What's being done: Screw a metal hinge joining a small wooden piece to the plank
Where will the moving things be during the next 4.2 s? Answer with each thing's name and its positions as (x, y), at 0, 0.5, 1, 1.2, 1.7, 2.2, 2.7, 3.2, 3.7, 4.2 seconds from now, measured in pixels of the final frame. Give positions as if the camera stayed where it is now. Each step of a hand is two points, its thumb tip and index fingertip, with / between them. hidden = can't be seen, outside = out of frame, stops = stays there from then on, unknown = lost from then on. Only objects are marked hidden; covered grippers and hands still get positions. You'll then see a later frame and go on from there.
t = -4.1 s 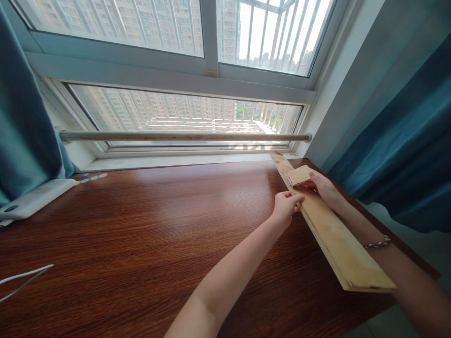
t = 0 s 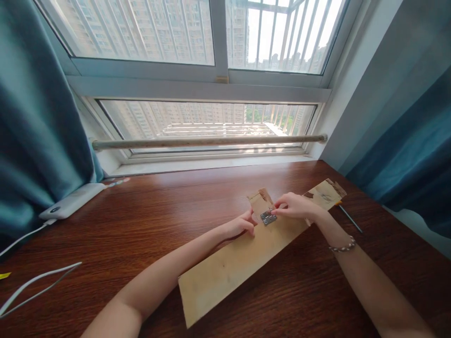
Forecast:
long wooden plank: (264, 240) (264, 228) (269, 215) (268, 216) (267, 215) (267, 217) (266, 218) (266, 216) (267, 216) (269, 198)
small hinged wooden piece: (261, 202) (261, 193) (258, 188) (258, 190) (258, 188) (258, 199) (260, 209) (260, 213) (260, 214) (262, 197)
left hand: (253, 235)/(264, 204) (249, 223)/(261, 196) (253, 208)/(258, 188) (254, 207)/(257, 188) (254, 206)/(256, 187) (250, 208)/(255, 193) (252, 207)/(251, 198) (253, 211)/(251, 199) (252, 215)/(248, 210) (255, 203)/(252, 202)
right hand: (275, 214)/(277, 212) (271, 209)/(275, 210) (264, 203)/(269, 203) (263, 204)/(268, 205) (262, 204)/(263, 199) (269, 201)/(267, 201) (271, 209)/(263, 209) (267, 207)/(266, 189) (261, 218)/(262, 194) (287, 197)/(303, 192)

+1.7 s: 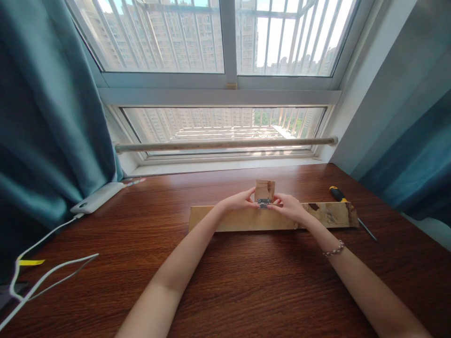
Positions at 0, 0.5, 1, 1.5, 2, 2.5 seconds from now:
long wooden plank: (273, 218) (273, 219) (272, 220) (273, 219) (273, 219) (276, 200)
small hinged wooden piece: (265, 191) (265, 201) (266, 211) (266, 215) (266, 216) (269, 199)
left hand: (260, 208)/(262, 189) (257, 210)/(262, 195) (259, 209)/(258, 200) (259, 213)/(258, 201) (259, 217)/(255, 211) (261, 205)/(259, 204)
right hand: (268, 207)/(270, 202) (276, 203)/(273, 203) (277, 211)/(270, 212) (274, 209)/(273, 192) (268, 221)/(269, 196) (293, 200)/(311, 196)

